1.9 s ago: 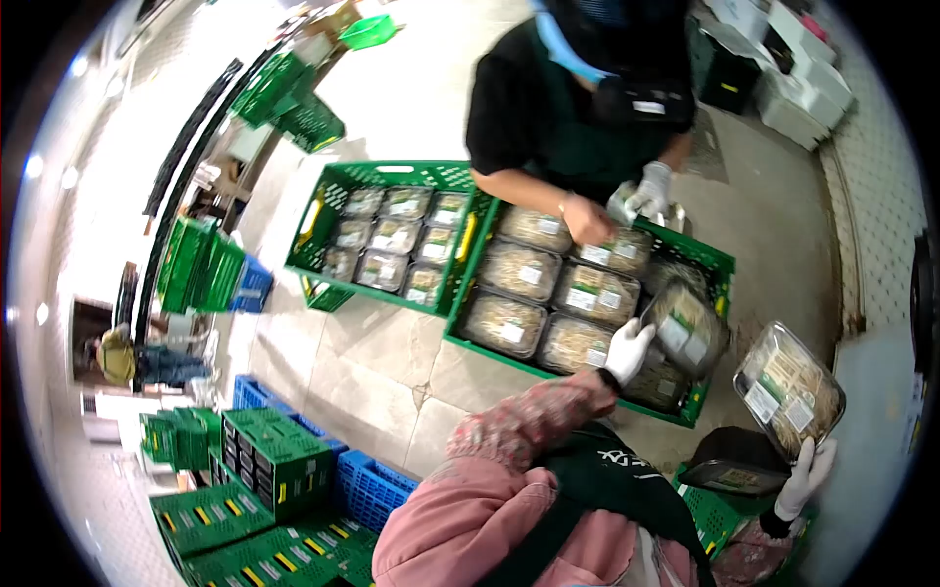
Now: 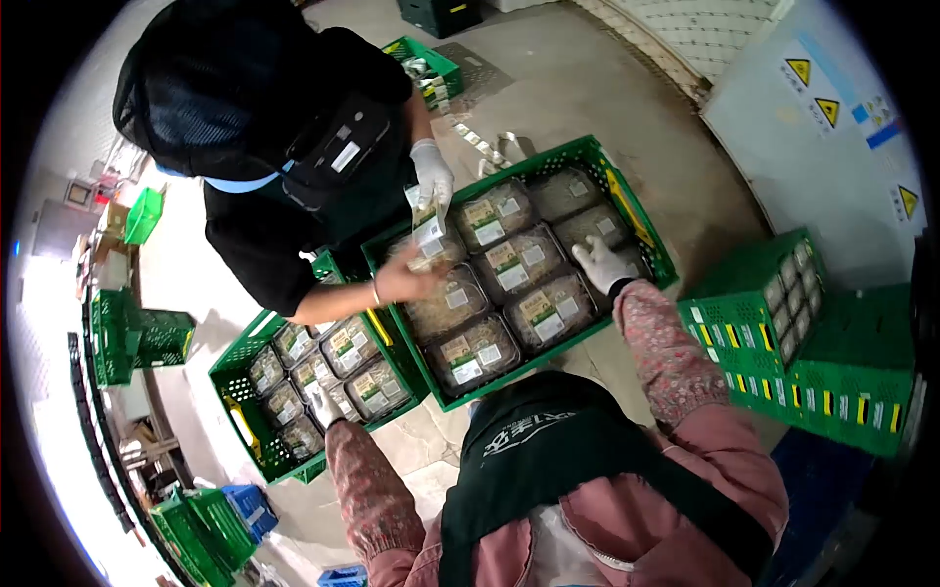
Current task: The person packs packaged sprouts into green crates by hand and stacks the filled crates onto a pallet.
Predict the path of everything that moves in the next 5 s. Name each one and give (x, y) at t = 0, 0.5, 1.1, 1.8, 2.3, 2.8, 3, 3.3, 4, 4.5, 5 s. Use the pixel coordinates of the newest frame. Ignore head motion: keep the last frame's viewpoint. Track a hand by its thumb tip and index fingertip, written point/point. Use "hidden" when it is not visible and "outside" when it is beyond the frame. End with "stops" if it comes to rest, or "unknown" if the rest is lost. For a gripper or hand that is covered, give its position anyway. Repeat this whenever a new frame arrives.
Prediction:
clear-lidded sprout box: (519, 263) (608, 234) (525, 291) (308, 373) stops
clear-lidded sprout box: (549, 313) (627, 300) (544, 391) (279, 344) (286, 339) stops
clear-lidded sprout box: (493, 214) (493, 214) (406, 384) (290, 498) (330, 418) stops
clear-lidded sprout box: hidden hidden hidden (444, 310) (444, 310) (444, 310) (444, 310) (506, 302) (277, 366) (270, 409) (270, 409)
clear-lidded sprout box: hidden hidden hidden hidden hidden (470, 359) (470, 359) (538, 353) (326, 413) (252, 374) (252, 374)
clear-lidded sprout box: hidden hidden hidden (418, 260) (418, 260) (418, 260) (418, 260) (418, 260) (264, 417) (288, 445) hidden
left hand: (318, 385)/(311, 386) (485, 261)/(512, 270) (390, 407)/(389, 398) (291, 521)/(297, 518) (302, 428)/(299, 429) (309, 411)/(300, 403) (346, 383)/(342, 368) (421, 278)/(441, 285) (272, 431)/(278, 432) (283, 447)/(284, 449) (282, 420)/(273, 407)
right hand: (578, 249)/(592, 242) (655, 232)/(652, 229) (636, 285)/(642, 260) (301, 337)/(309, 332) (382, 395)/(382, 396) (476, 294)/(497, 283) (481, 296)/(492, 294) (568, 288)/(585, 296) (314, 336)/(321, 333) (266, 363)/(275, 359) (383, 376)/(383, 377)

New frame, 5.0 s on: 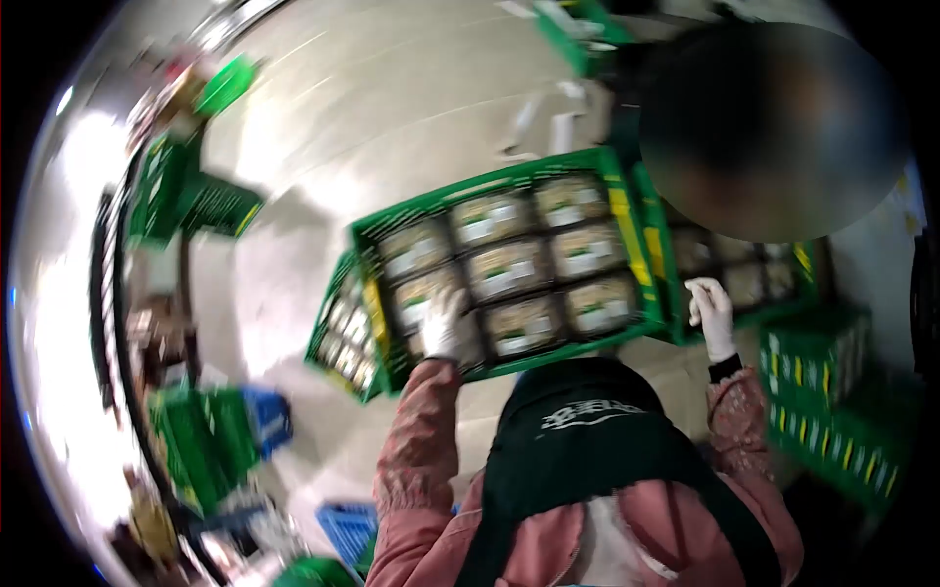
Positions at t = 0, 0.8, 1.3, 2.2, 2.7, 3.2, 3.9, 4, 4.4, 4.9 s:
clear-lidded sprout box: hidden (780, 238) (780, 238) (852, 243) (791, 214) (595, 244) stops
clear-lidded sprout box: hidden hidden (777, 279) (847, 276) (801, 250) (574, 187) stops
clear-lidded sprout box: hidden (755, 198) (755, 198) (755, 198) (716, 293) (613, 303) stops
clear-lidded sprout box: hidden (732, 239) (732, 239) (732, 239) (732, 239) (732, 239) (732, 239) (735, 241) (833, 234) (612, 198)
clear-lidded sprout box: hidden (738, 286) (738, 286) (738, 286) (738, 286) (738, 286) (738, 286) (746, 287) (843, 280) (685, 242)
clear-lidded sprout box: hidden hidden (719, 195) (719, 195) (719, 195) (719, 195) (719, 195) (719, 195) (749, 214) (565, 338)
left hand: (464, 315)/(461, 294) (721, 326)/(719, 322) (774, 329)/(777, 323) (753, 202)/(746, 208) (733, 325)/(728, 322) (628, 349)/(626, 344) (757, 238)/(749, 238) (733, 215)/(726, 219) (750, 214)/(741, 216) (582, 377)/(577, 394)
right hand: (695, 287)/(690, 288) (784, 246)/(794, 245) (782, 253)/(793, 244) (871, 265)/(873, 266) (843, 214)/(847, 207) (666, 220)/(652, 218) (754, 243)/(754, 244) (764, 242)/(762, 244) (857, 245)/(861, 253) (712, 196)/(719, 182)

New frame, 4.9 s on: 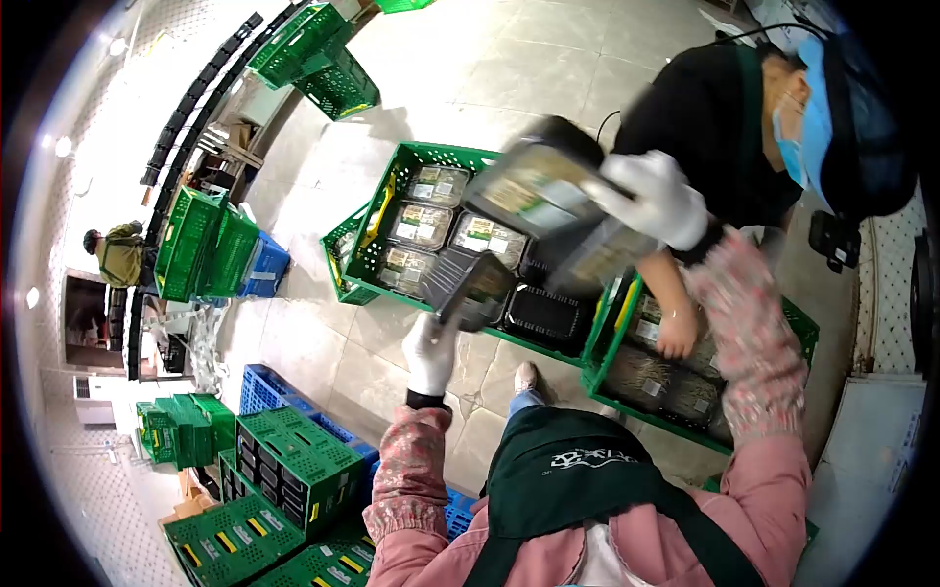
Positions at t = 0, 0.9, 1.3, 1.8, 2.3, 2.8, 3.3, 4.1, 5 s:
green plastic crate: (485, 249) (485, 249) (485, 249) (485, 249) (485, 249) (485, 249) (493, 240) (430, 400) outside
clear-lidded sprout box: (536, 179) (486, 230) stops
clear-lidded sprout box: (595, 257) (499, 184) stops
clear-lidded sprout box: hidden (659, 326) (659, 326) (753, 347) (399, 156) (407, 213) stops
clear-lidded sprout box: hidden (638, 376) (638, 376) (761, 406) (461, 183) (423, 170) stops
clear-lidded sprout box: hidden (677, 278) (677, 278) (678, 288) (397, 253) (390, 261) stops
left hand: (455, 319)/(443, 328) (461, 213)/(443, 211) (649, 284)/(648, 280) (673, 284)/(663, 286) (391, 282)/(383, 281) (355, 247)/(350, 238) (391, 207)/(366, 188) (393, 524)/(400, 525) outside
right hand: (594, 191)/(613, 187) (703, 365)/(709, 366) (685, 345)/(686, 352) (780, 362)/(791, 369) (424, 153)/(440, 145) (515, 207)/(515, 188) (603, 272)/(606, 277) (467, 244)/(475, 246) outside

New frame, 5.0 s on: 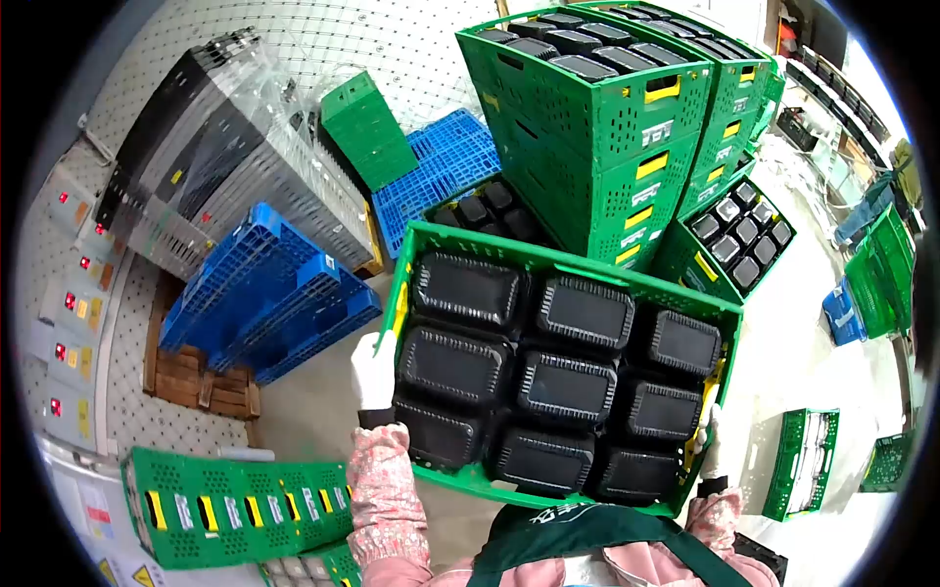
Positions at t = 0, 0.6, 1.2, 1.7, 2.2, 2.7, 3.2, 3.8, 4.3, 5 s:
green plastic crate: (558, 374) (512, 256) (495, 211) (504, 217) (525, 259) (529, 261) (480, 276) stops
green plastic crate: (378, 585) (378, 585) (378, 585) (378, 585) (378, 585) (378, 585) (378, 585) (378, 585) (378, 585) (332, 583)
left hand: (388, 336)/(386, 338) (404, 214)/(401, 220) (459, 162)/(454, 171) (471, 159)/(467, 168) (453, 290)/(467, 283) (447, 274)/(447, 269) (460, 285)/(463, 284) (487, 503)/(487, 496) outside outside
right hand: (720, 404)/(710, 415) (639, 300)/(635, 314) (550, 289)/(534, 295) (550, 276)/(544, 288) (549, 276)/(542, 286) (550, 273)/(543, 283) (531, 397)/(527, 395) (305, 503)/(305, 499) (313, 569)/(307, 568) (293, 571)/(290, 558)

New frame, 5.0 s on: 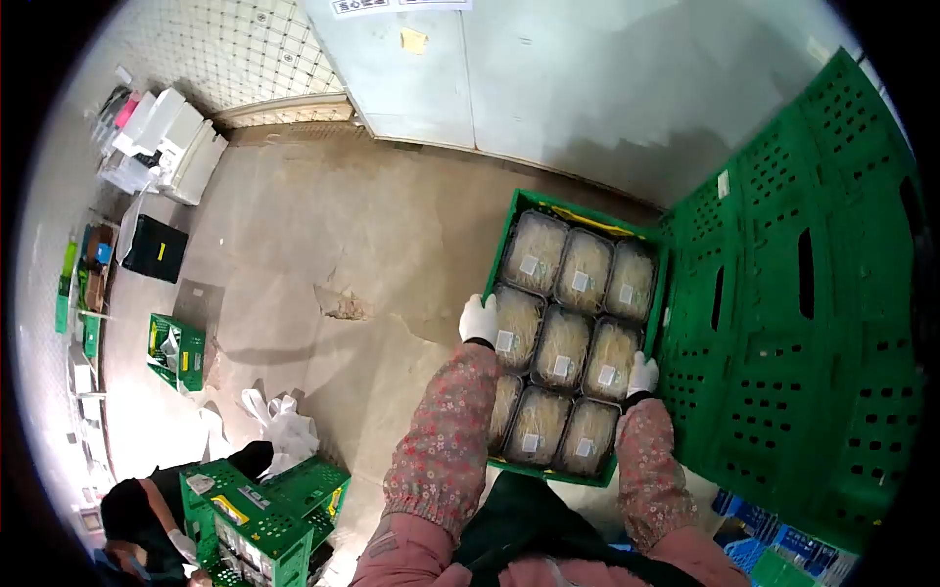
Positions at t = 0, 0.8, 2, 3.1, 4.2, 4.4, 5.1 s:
green plastic crate: (566, 340) (460, 340) hidden outside outside stops
left hand: (492, 295)/(483, 297) (372, 530)/(372, 516) unknown
right hand: (636, 349)/(654, 348) (587, 269)/(581, 262) unknown

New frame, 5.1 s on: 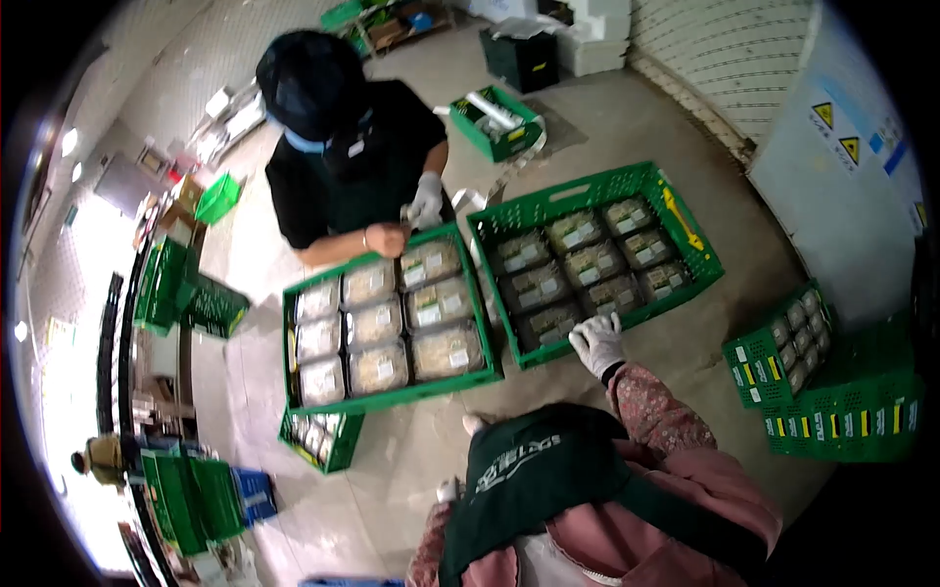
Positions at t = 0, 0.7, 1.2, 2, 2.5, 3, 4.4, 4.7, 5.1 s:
clear-lidded sprout box: (439, 304) (439, 304) (439, 304) (439, 304) (361, 272) (521, 185) (640, 230) stops
clear-lidded sprout box: (446, 351) (446, 351) (446, 351) (446, 351) (383, 341) (527, 267) (623, 199) stops
clear-lidded sprout box: (429, 263) (429, 263) (429, 263) (429, 263) (432, 266) (578, 236) (657, 264) stops
clear-lidded sprout box: (373, 323) (373, 323) (373, 323) (373, 323) (373, 323) (373, 323) (373, 323) (373, 323) (413, 289)
clear-lidded sprout box: (378, 368) (378, 368) (378, 368) (378, 368) (378, 368) (378, 368) (378, 368) (378, 368) (429, 339)
left hand: (455, 471)/(460, 479) (427, 437)/(427, 436) (422, 324)/(410, 335) (415, 318)/(408, 326) (339, 313)/(332, 322) (473, 215)/(464, 230) (428, 363)/(433, 357) (354, 402)/(357, 397) (346, 310)/(357, 314)
right hand: (573, 337)/(578, 332) (572, 338)/(578, 333) (573, 334)/(577, 328) (457, 261)/(453, 270) (446, 264)/(447, 278) (597, 243)/(600, 244) (426, 283)/(428, 285) (394, 324)/(417, 325) (439, 276)/(449, 280)

